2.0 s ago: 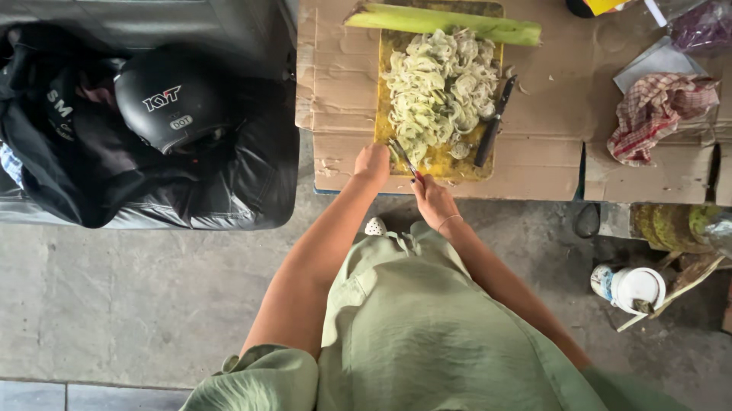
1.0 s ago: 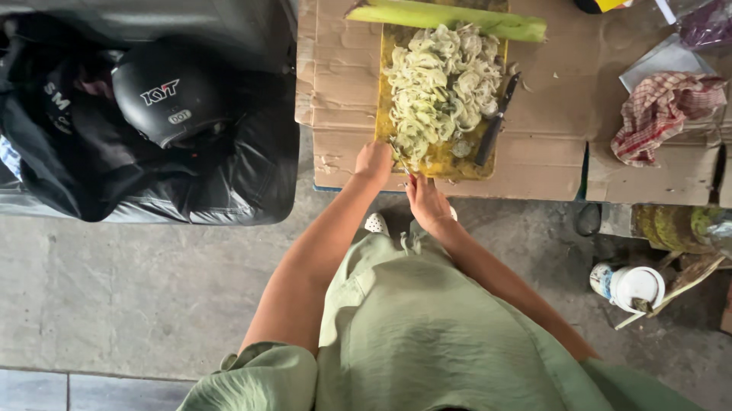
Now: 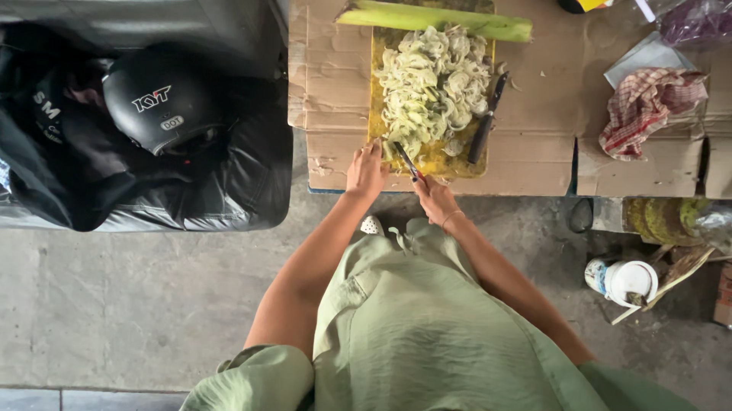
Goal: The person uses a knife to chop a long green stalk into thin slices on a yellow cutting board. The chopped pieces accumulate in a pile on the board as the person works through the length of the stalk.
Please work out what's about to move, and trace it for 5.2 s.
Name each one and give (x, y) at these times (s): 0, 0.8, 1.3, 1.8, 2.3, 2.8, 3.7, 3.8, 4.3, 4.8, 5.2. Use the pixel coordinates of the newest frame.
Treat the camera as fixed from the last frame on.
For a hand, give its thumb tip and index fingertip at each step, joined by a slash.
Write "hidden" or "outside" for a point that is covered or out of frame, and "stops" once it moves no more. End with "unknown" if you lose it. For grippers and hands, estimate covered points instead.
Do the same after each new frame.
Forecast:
small red-handled knife: (409, 167) (409, 169) (400, 163) (403, 167) (404, 169) (406, 168) (401, 167) (400, 171) (402, 170) (412, 157) (421, 138)
right hand: (417, 180)/(417, 188) (411, 180)/(417, 182) (399, 173)/(408, 175) (406, 182)/(408, 177) (407, 190)/(408, 186) (412, 187)/(416, 187) (406, 188)/(412, 187) (402, 180)/(407, 177) (405, 184)/(410, 180) (417, 165)/(423, 163) (430, 149)/(436, 147)

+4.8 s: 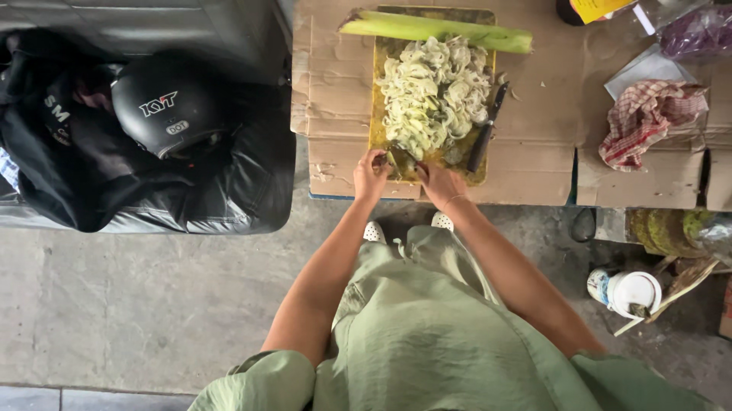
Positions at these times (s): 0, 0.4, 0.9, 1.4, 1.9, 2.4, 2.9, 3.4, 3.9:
small red-handled knife: (412, 161) (420, 142) (418, 153) (419, 191) (407, 150) (409, 150) (415, 172) (417, 169) (399, 175)
short green stalk piece: (383, 161) (380, 159) (385, 164) (373, 150) (385, 158) (384, 155) (389, 155) (386, 157) (379, 161)
left hand: (387, 165)/(383, 152) (387, 166)/(383, 153) (386, 168)/(390, 151) (378, 157)/(368, 138) (387, 169)/(381, 149) (382, 162)/(378, 145) (390, 166)/(389, 145) (386, 173)/(383, 148) (386, 167)/(374, 151)
right hand: (417, 169)/(423, 167) (429, 153)/(435, 151) (428, 175)/(436, 167) (430, 208)/(431, 193) (417, 170)/(420, 155) (418, 172)/(423, 155) (422, 192)/(426, 174) (422, 192)/(427, 176) (407, 196)/(410, 184)

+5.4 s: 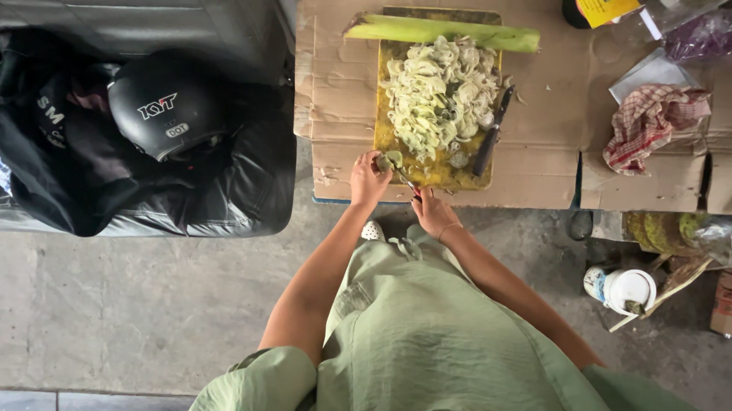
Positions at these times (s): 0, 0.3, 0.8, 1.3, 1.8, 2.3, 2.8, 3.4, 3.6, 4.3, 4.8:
small red-handled knife: (407, 183) (408, 175) (429, 168) (431, 177) (415, 182) (415, 184) (419, 182) (415, 180) stops
short green stalk piece: (382, 162) (390, 157) (390, 157) (387, 170) (395, 164) (398, 165) (399, 163) (403, 164) (401, 164) stops
thick round green stalk slice: (393, 159) (376, 150) (388, 131) (391, 123) stops
left hand: (388, 168)/(379, 152) (378, 158)/(368, 148) (397, 144)/(389, 136) (392, 175)/(386, 158) (389, 172)/(392, 166) (389, 174)/(396, 165) (391, 169)/(396, 163) (395, 171)/(402, 161) (393, 170)/(397, 163) (391, 173)/(402, 157) (388, 171)/(395, 162)
right hand: (414, 201)/(421, 192) (418, 198)/(425, 195) (433, 191)/(438, 192) (440, 199)/(447, 194) (420, 201)/(426, 191) (419, 206)/(430, 186) (421, 200)/(430, 191) (414, 192)/(423, 184) (416, 192)/(422, 183) (413, 194)/(420, 181) (419, 196)/(426, 191)

